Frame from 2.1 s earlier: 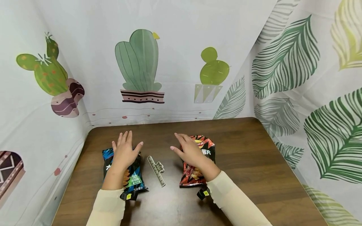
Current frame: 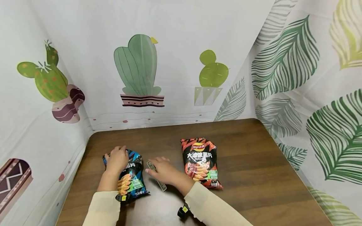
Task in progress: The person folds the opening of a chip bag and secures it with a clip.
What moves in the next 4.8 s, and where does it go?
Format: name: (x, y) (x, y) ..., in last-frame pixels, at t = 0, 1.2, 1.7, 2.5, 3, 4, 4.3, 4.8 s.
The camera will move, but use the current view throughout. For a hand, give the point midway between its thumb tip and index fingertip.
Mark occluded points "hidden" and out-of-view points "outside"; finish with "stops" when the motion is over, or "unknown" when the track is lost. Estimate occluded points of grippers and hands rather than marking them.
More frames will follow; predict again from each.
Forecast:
blue Lay's chip bag: (126, 175) (127, 172) (130, 169) (137, 161) (140, 158) (143, 156) (144, 156) (146, 161)
left hand: (127, 149) (125, 147) (127, 142) (130, 137) (132, 135) (135, 134) (136, 136) (139, 142)
right hand: (149, 165) (142, 165) (145, 160) (150, 152) (153, 148) (154, 146) stops

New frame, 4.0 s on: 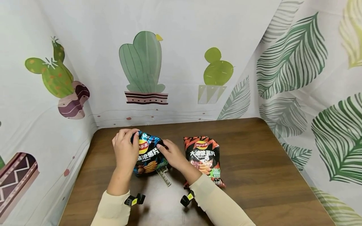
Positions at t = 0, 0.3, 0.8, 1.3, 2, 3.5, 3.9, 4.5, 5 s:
blue Lay's chip bag: (147, 154) (148, 154) (149, 158) (149, 159) (151, 157) (151, 161) (149, 163) stops
left hand: (139, 132) (140, 133) (142, 140) (140, 140) (138, 141) (140, 143) (139, 143) stops
right hand: (158, 144) (160, 143) (160, 143) (162, 144) (164, 141) (166, 144) (160, 147) stops

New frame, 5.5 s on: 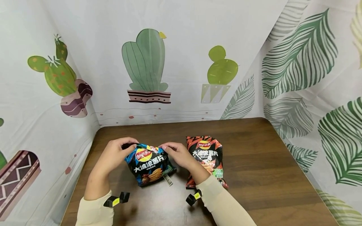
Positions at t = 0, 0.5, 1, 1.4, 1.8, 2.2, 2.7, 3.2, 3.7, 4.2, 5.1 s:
blue Lay's chip bag: (149, 164) (144, 165) (136, 166) (131, 168) (131, 169) (131, 169) (131, 170) (132, 169) (135, 169) (138, 167) (143, 165)
long piano-key patterned clip: (165, 175) (165, 175) (165, 175) (165, 175) (165, 175) (158, 172) (158, 174) (163, 170) (166, 167) (166, 159) (168, 148)
left hand: (137, 145) (132, 146) (123, 148) (118, 151) (118, 152) (118, 151) (118, 151) (120, 150) (123, 149) (126, 147) (131, 144)
right hand: (162, 148) (162, 148) (163, 153) (163, 160) (163, 163) (162, 165) (166, 171) (168, 166) (169, 162) (169, 155) (173, 144)

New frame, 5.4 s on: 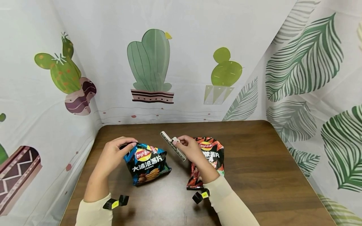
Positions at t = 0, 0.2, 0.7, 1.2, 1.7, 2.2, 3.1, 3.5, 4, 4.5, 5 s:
blue Lay's chip bag: (148, 164) (149, 163) (151, 163) (153, 161) stops
long piano-key patterned clip: (173, 146) (172, 144) (169, 145) (167, 147) (165, 147) stops
left hand: (137, 143) (139, 143) (142, 142) (145, 141) (147, 141) (148, 141) (148, 140) (146, 137) (143, 143) (146, 146) (147, 146)
right hand: (176, 143) (175, 141) (174, 141) (172, 143) stops

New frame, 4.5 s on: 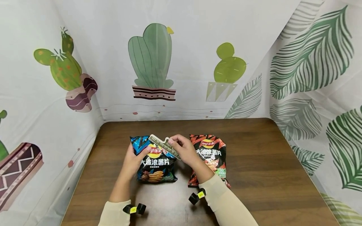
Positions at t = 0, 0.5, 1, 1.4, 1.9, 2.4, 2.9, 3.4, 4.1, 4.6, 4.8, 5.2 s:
long piano-key patterned clip: (165, 146) (165, 146) (166, 146) (165, 146) (166, 145) (165, 145) (166, 144) (167, 144) (164, 142) (163, 140) (162, 140) (160, 139)
left hand: (147, 143) (149, 143) (150, 143) (150, 143) (150, 143) (149, 143) (149, 144) (147, 145) (144, 145) (141, 145) stops
right hand: (170, 143) (171, 142) (171, 142) (171, 142) (171, 141) (170, 140) (171, 140) (172, 139) (172, 140) (171, 146) (170, 148) (168, 152)

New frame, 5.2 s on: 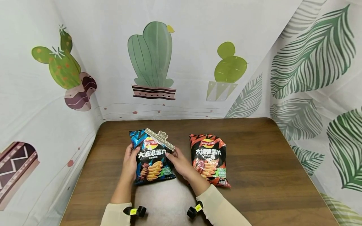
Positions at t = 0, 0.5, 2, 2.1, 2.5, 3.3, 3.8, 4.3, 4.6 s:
left hand: (138, 145) (137, 147) (136, 148) (136, 148) (134, 147) (132, 145) (136, 142) (144, 143) (149, 143)
right hand: (168, 151) (167, 155) (165, 157) (165, 158) (165, 158) (166, 157) (167, 155) (170, 150) (174, 147)

